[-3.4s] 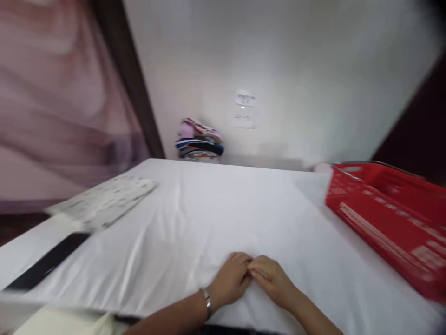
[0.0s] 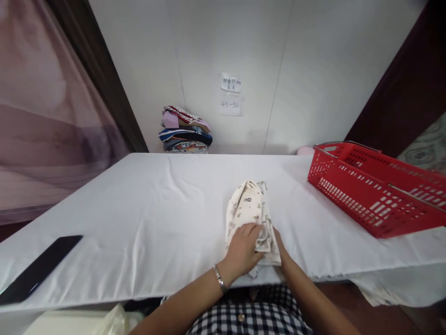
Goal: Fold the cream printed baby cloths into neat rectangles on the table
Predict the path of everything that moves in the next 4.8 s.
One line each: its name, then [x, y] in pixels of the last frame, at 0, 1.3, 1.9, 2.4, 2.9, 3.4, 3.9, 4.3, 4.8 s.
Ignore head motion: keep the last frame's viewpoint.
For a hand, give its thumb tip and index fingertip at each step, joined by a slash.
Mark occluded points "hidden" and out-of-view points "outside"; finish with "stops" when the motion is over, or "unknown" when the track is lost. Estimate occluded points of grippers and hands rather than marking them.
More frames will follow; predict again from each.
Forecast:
cream printed baby cloth: [249, 221] [240, 235] [237, 234] [234, 229] [227, 230] [239, 230] [240, 144] [236, 201] [224, 209]
left hand: [263, 249]/[264, 229] [187, 233]/[187, 232] [162, 212]/[167, 217] unknown
right hand: [260, 231]/[259, 221] [294, 238]/[297, 224] unknown

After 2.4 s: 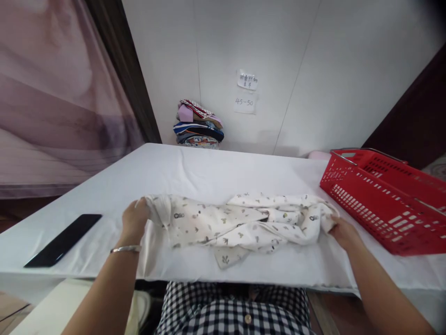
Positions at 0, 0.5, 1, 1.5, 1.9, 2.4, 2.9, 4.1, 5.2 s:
cream printed baby cloth: [240, 226] [237, 226] [251, 227] [260, 142] [248, 199] [241, 200] [226, 211] [215, 213] [277, 152]
right hand: [330, 213]/[327, 212] [292, 224]/[296, 211] [319, 215]/[314, 214] [366, 170]/[373, 160] [311, 232]/[310, 227] [273, 276]/[262, 255] [255, 259]/[247, 263] [250, 211]/[249, 205] [314, 216]/[337, 197]

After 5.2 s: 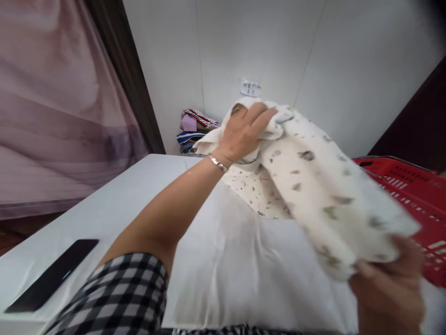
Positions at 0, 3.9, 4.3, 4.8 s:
cream printed baby cloth: [300, 172] [250, 194] [255, 208] [254, 209]
left hand: [267, 126]/[274, 111] [156, 220]/[159, 223] [140, 249]/[145, 248] [141, 248]/[145, 246]

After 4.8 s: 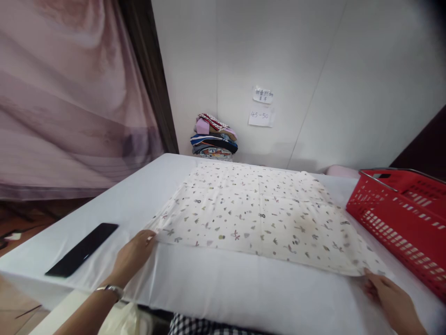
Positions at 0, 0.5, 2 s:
cream printed baby cloth: [258, 212] [265, 214] [280, 224]
left hand: [153, 236]/[156, 236] [158, 224]/[156, 222] [230, 316]/[250, 310]
right hand: [363, 272]/[368, 276] [319, 265]/[316, 259] [236, 225]/[237, 220]

